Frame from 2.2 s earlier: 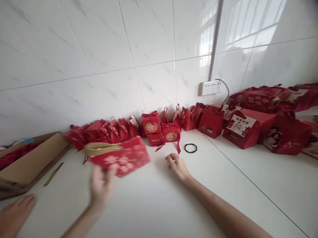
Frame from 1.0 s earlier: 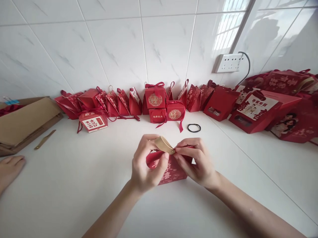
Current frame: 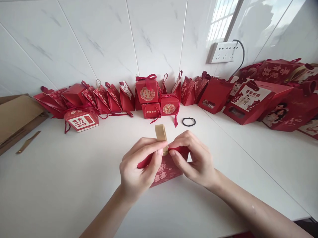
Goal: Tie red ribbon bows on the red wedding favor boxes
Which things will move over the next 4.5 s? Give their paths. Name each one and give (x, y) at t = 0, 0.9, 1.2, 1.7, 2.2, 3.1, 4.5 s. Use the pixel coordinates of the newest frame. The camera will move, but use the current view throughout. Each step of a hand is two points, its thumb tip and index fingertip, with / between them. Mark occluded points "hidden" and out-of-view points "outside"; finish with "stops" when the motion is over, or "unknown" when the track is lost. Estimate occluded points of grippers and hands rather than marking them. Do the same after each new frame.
red patterned favor box with gold handle: (164, 166) (165, 169) (166, 169) (166, 170) (167, 169) (163, 165) (175, 133)
left hand: (158, 149)/(171, 145) (162, 153)/(159, 134) (163, 151)/(167, 155) (164, 154)/(165, 157) (162, 150)/(164, 158) (158, 145)/(159, 149) (174, 161)/(160, 132)
right hand: (173, 151)/(170, 151) (173, 153)/(168, 154) (171, 156)/(170, 158) (174, 154)/(170, 156) (173, 152)/(171, 155) (175, 150)/(171, 132) (175, 138)/(178, 139)

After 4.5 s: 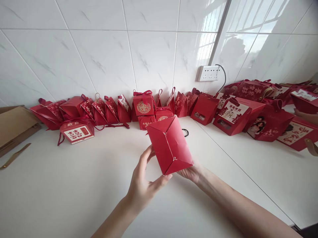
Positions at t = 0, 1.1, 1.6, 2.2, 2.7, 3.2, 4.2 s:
red patterned favor box with gold handle: (169, 145) hidden (177, 130) (190, 119) (188, 113) (186, 112) hidden
left hand: (169, 172)/(155, 144) (166, 172)/(171, 155) (163, 177)/(167, 169) (163, 177)/(167, 168) (163, 177)/(167, 169) (160, 178)/(166, 168) (164, 176)/(168, 168)

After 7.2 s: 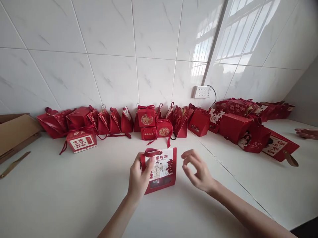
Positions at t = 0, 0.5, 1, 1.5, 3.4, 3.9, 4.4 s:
red window favor box with white couple card: (160, 170) (162, 169) (171, 162) (176, 161) (179, 173) (166, 160) (172, 154)
left hand: (153, 157)/(152, 159) (155, 160)/(150, 167) (158, 164)/(153, 171) (158, 164)/(154, 170) unknown
right hand: (182, 166)/(183, 170) (163, 150)/(162, 155) (169, 156)/(168, 153) (167, 160)/(167, 160) (184, 161)/(176, 159) (180, 151)/(167, 153) (180, 168)/(177, 150)

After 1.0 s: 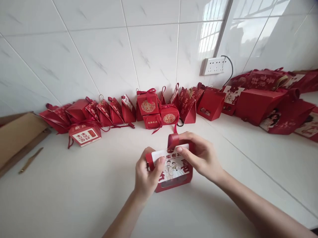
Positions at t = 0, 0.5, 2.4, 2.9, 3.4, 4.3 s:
red window favor box with white couple card: (171, 169) (182, 165) (187, 176) (167, 159) (175, 150) (199, 137)
right hand: (175, 147)/(172, 143) (173, 151)/(172, 151) (193, 150)/(184, 148) (188, 138)/(173, 142) (189, 159)/(184, 138) (199, 133)/(191, 134)

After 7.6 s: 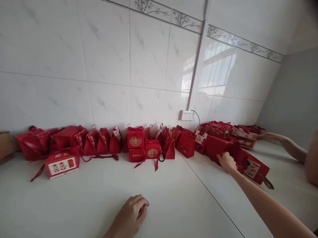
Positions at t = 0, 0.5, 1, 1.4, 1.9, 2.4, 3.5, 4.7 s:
plain red favor box with red handle: (218, 149) (195, 166) (160, 190) (151, 191) (159, 205) (163, 213) (163, 214) (155, 214)
left hand: (145, 205)/(148, 212) (147, 211)/(152, 213) (137, 200)/(135, 176) (151, 205)/(146, 180) (144, 200)/(142, 188) (154, 207)/(155, 201) (155, 211)/(151, 215) (144, 203)/(152, 201)

